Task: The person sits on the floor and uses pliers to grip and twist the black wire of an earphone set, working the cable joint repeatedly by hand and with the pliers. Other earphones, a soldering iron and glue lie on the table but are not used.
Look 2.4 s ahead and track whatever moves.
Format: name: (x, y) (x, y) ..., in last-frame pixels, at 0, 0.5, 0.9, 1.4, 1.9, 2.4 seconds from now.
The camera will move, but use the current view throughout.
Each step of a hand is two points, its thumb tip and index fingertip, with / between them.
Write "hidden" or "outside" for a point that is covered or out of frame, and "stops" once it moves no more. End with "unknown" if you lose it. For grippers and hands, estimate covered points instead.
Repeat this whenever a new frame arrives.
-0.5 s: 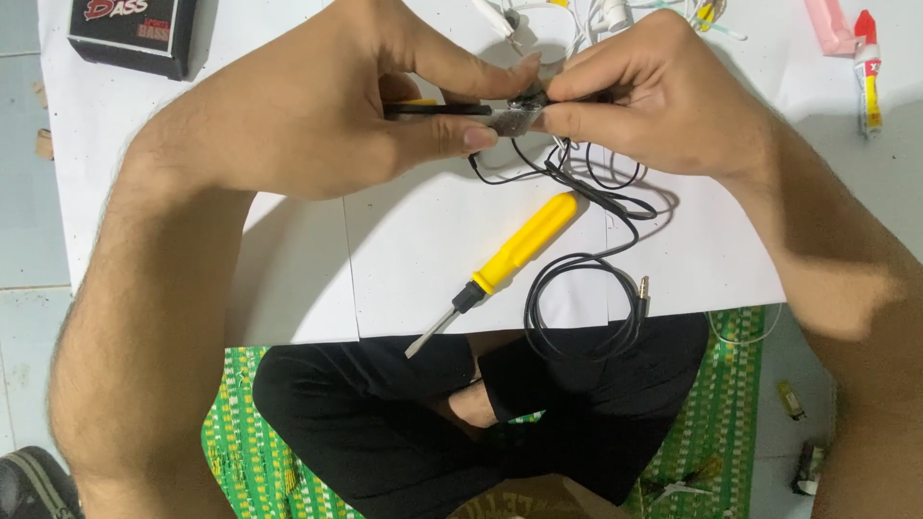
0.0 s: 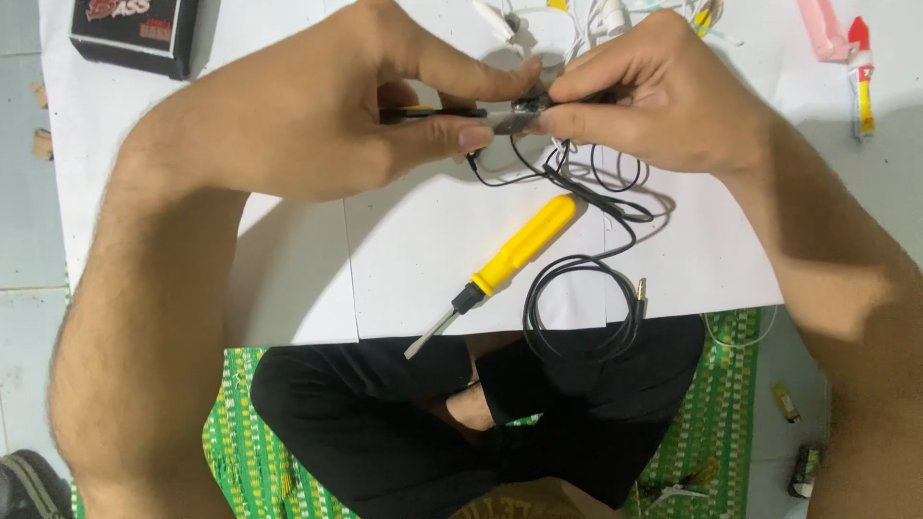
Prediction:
left hand: (471, 151)/(524, 124) (466, 154)/(531, 131) (460, 161)/(519, 139) (471, 148)/(529, 118) (471, 141)/(521, 93) (485, 135)/(523, 86)
right hand: (552, 131)/(535, 116) (552, 145)/(545, 137) (552, 148)/(540, 138) (546, 135)/(533, 120) (546, 126)/(536, 112) (545, 120)/(526, 113)

